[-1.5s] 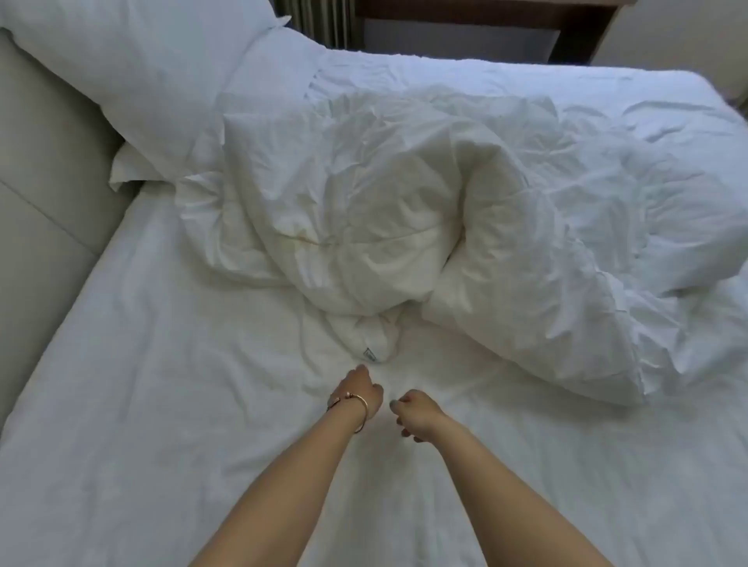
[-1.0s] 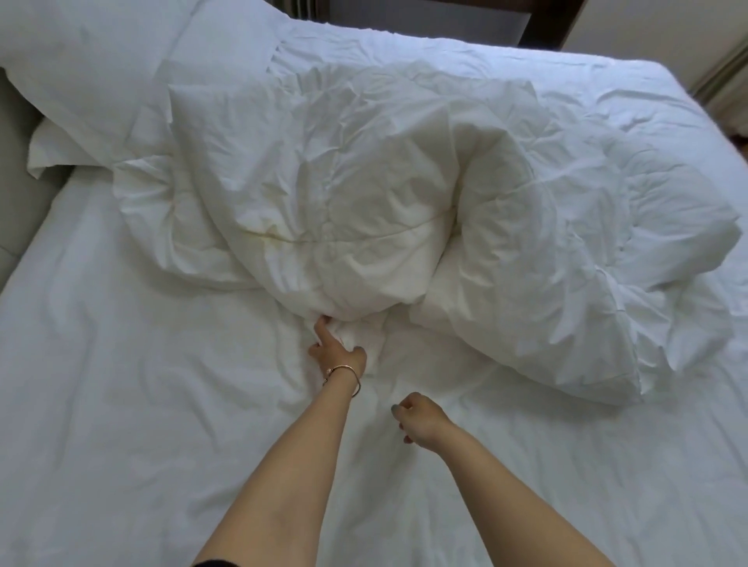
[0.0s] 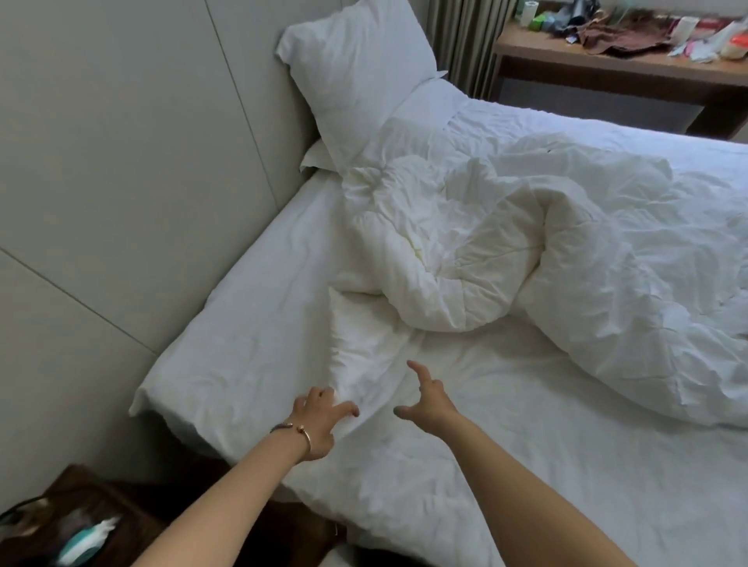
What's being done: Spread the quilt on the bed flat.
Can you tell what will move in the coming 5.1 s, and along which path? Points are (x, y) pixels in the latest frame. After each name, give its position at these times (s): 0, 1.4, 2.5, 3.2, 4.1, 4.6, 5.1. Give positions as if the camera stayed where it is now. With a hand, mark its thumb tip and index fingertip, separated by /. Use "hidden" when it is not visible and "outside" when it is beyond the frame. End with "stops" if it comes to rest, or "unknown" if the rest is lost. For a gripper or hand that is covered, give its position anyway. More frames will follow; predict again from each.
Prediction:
white quilt: (538, 269) (406, 247) (293, 270) (227, 275) (478, 277) stops
left hand: (317, 435)/(358, 411) (174, 407)/(189, 364) (215, 379)/(190, 369) (118, 385)/(98, 390) (299, 391)/(294, 371) (447, 406)/(445, 378) (579, 389)/(605, 355)
right hand: (395, 407)/(408, 359) (286, 357)/(297, 328) (278, 336)/(249, 292) (189, 285)/(173, 279) (339, 387)/(345, 361) (505, 422)/(518, 388) (603, 384)/(637, 362)

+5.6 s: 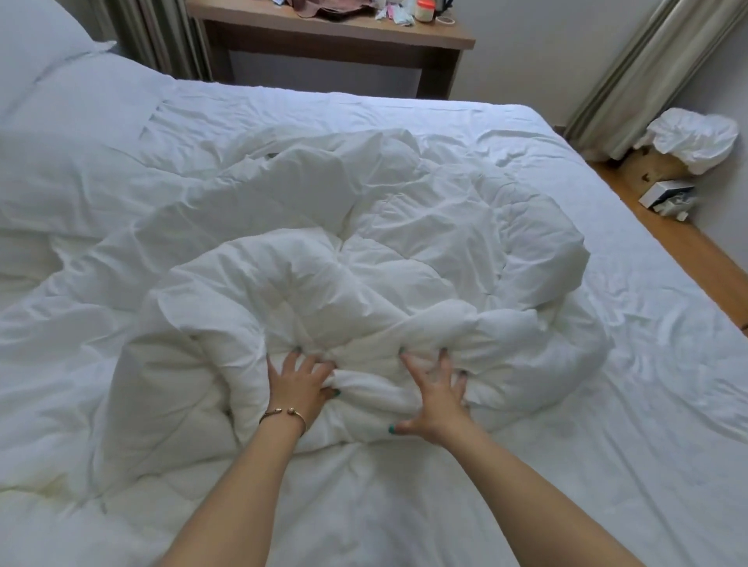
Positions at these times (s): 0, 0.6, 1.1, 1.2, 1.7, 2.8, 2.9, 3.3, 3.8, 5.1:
white quilt: (310, 298) (317, 263) (298, 270) (302, 278) (299, 272) outside outside outside outside (658, 448)
left hand: (341, 386)/(335, 362) (269, 179)/(269, 147) (330, 391)/(343, 362) (338, 427)/(345, 377) (328, 274)/(340, 258) outside unknown
right hand: (389, 426)/(405, 349) (392, 192)/(390, 158) (382, 352)/(373, 322) (368, 389)/(358, 344) (384, 332)/(396, 306) outside outside outside outside outside

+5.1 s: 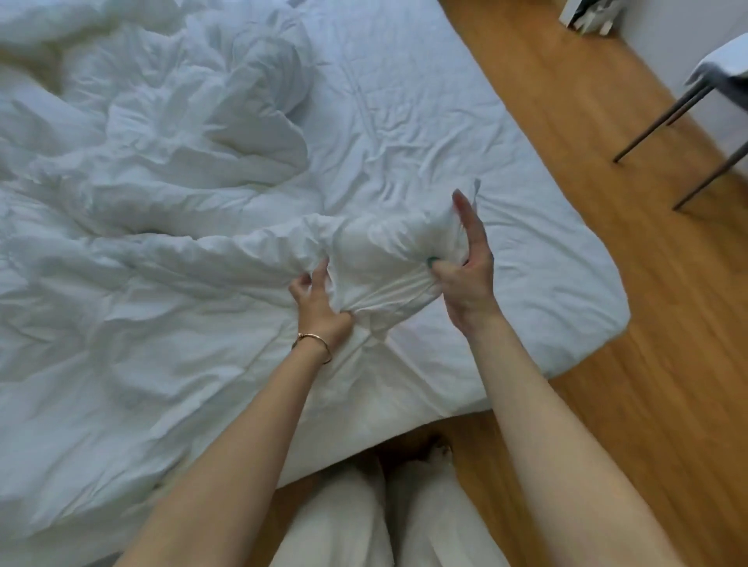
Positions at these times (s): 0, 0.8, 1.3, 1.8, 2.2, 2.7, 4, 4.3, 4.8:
white quilt: (175, 234) (241, 286) (305, 260) (471, 214) (238, 320) (238, 320) (271, 240) (300, 230) (295, 249)
left hand: (345, 310)/(329, 259) (423, 282)/(399, 273) (439, 290)/(399, 287) (626, 283)/(631, 265) (612, 266)/(589, 262) (586, 216)/(572, 224) (549, 170)/(522, 175) (585, 160)/(556, 167) (553, 114)/(539, 127)
right hand: (432, 270)/(452, 201) (444, 304)/(449, 254) (506, 312)/(483, 293) (644, 241)/(616, 230) (638, 228)/(606, 217) (604, 163)/(581, 167) (471, 98)/(457, 107) (518, 94)/(495, 108) (515, 69)/(493, 80)

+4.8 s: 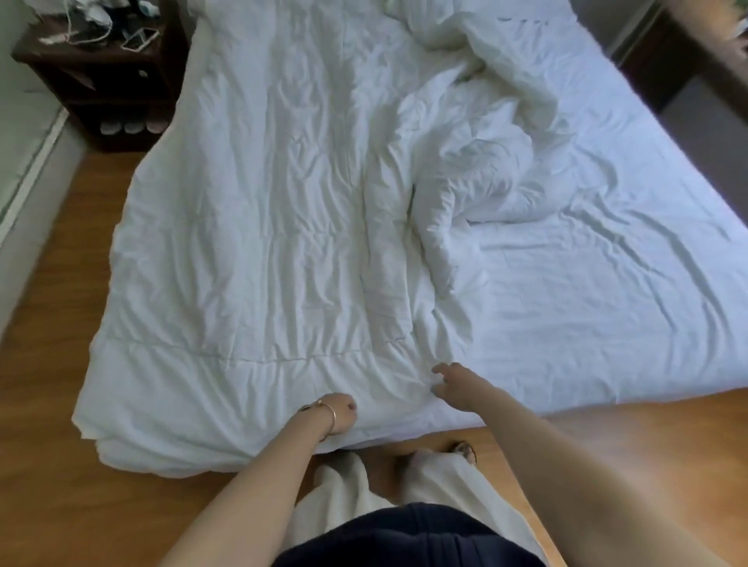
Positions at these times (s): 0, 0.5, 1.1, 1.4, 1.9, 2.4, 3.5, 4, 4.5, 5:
white quilt: (327, 210) (327, 210) (327, 210) (363, 223) (445, 227) (473, 233) (502, 225) (514, 242) (523, 238) (521, 250)
left hand: (349, 408)/(354, 406) (508, 305)/(503, 291) (469, 272)/(456, 243) (455, 268)/(457, 245) (607, 383)/(614, 383) (691, 340)/(669, 332) (733, 282)/(706, 255) outside/(746, 275) outside outside
right hand: (433, 385)/(435, 368) (557, 296)/(548, 280) (510, 231)/(502, 205) (534, 219)/(508, 211) (726, 275)/(713, 288) outside/(737, 291) outside outside outside outside

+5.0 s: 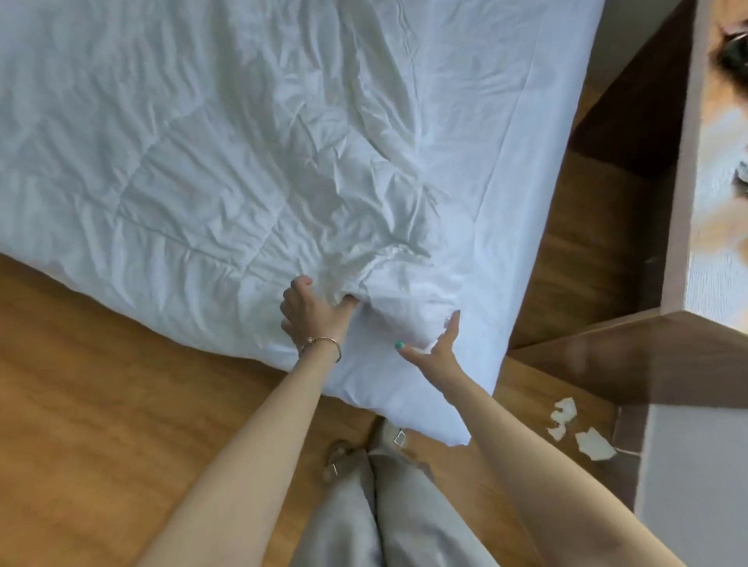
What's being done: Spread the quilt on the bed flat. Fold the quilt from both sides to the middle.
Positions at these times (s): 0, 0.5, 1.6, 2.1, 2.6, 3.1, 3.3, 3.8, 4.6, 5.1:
white quilt: (222, 152) (228, 172) (261, 132) (261, 132) (261, 132) (261, 132) (261, 132) (281, 121) (357, 82) (405, 48)
left hand: (357, 294)/(313, 285) (436, 401)/(427, 322) (476, 338)/(457, 325) (494, 233)/(475, 244) (478, 168)/(450, 168) (455, 142)/(421, 138) (443, 148)/(405, 142) (421, 186)/(377, 160) (534, 153)/(510, 132) (570, 162)/(542, 148)
right hand: (399, 347)/(454, 308) (468, 323)/(472, 285) (482, 279)/(465, 261) (494, 208)/(475, 205) (482, 143)/(460, 141) (442, 106)/(407, 98) (429, 113)/(389, 99) (406, 108)/(371, 105) (529, 82)/(507, 98) (585, 66)/(574, 84)

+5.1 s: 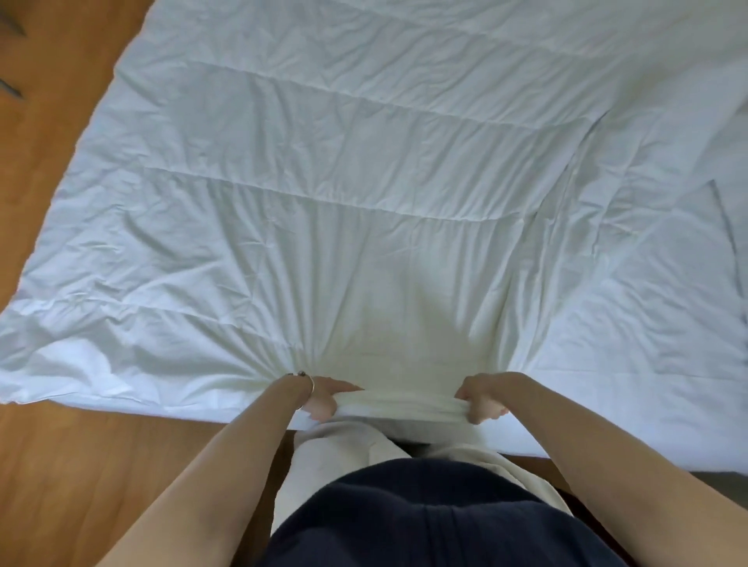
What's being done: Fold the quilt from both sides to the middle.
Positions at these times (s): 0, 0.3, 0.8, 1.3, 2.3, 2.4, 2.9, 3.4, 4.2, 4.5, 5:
white quilt: (362, 175) (421, 166) (492, 146) (499, 173) (607, 210) (635, 213) (639, 205) (652, 201) outside outside outside
left hand: (314, 415)/(358, 388) (436, 368)/(431, 353) (566, 295)/(539, 264) (574, 328)/(576, 309) (650, 329)/(628, 332) (687, 303)/(648, 302) (722, 291)/(680, 261) (716, 278)/(686, 251) outside outside outside
right hand: (479, 414)/(467, 412) (512, 365)/(488, 340) (590, 256)/(556, 229) (614, 257)/(581, 235) (671, 371)/(664, 320) (696, 358)/(682, 317) outside (741, 304)/outside outside outside outside

